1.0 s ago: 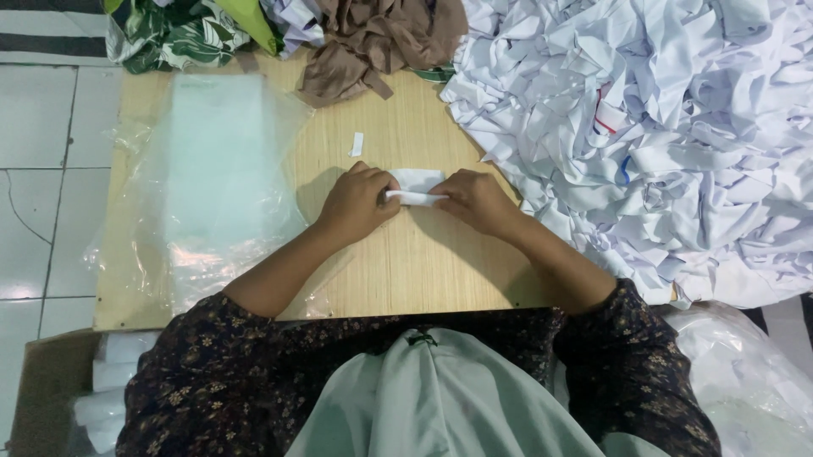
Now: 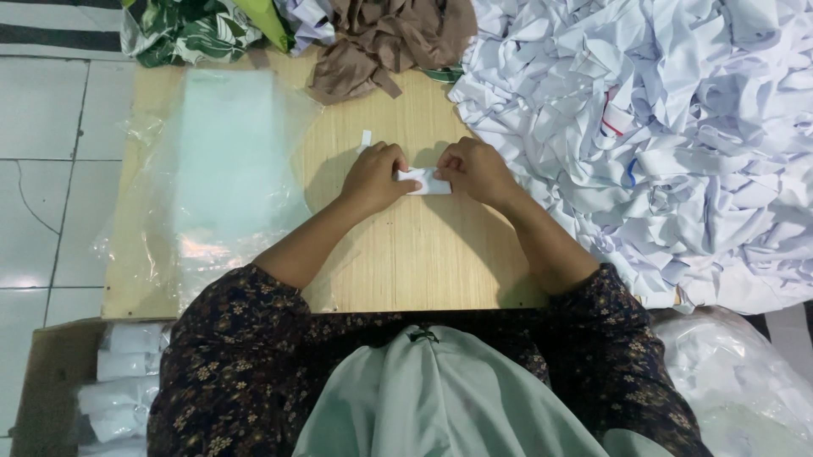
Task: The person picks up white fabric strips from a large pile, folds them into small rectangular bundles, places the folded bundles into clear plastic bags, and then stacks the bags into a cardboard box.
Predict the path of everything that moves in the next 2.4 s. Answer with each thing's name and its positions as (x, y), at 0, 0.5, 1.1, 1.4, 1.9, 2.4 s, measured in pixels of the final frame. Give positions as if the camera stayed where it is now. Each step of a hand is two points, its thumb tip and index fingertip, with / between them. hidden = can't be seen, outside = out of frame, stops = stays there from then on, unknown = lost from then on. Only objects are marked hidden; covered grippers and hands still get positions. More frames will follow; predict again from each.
folded white fabric strip: (424, 182) (425, 189) (319, 182) (267, 153) (276, 127) (379, 96)
clear plastic bag: (235, 203) (235, 203) (235, 203) (235, 203) (232, 187) (299, 168)
left hand: (414, 187)/(403, 174) (417, 192)/(409, 171) (289, 177)/(270, 150) (227, 195)/(199, 173) (223, 187)/(218, 187) (291, 191)/(294, 193)
right hand: (443, 175)/(443, 168) (422, 199)/(420, 155) (323, 190)/(320, 178) (261, 162)/(265, 149) (268, 135)/(274, 127) (372, 98)/(373, 95)

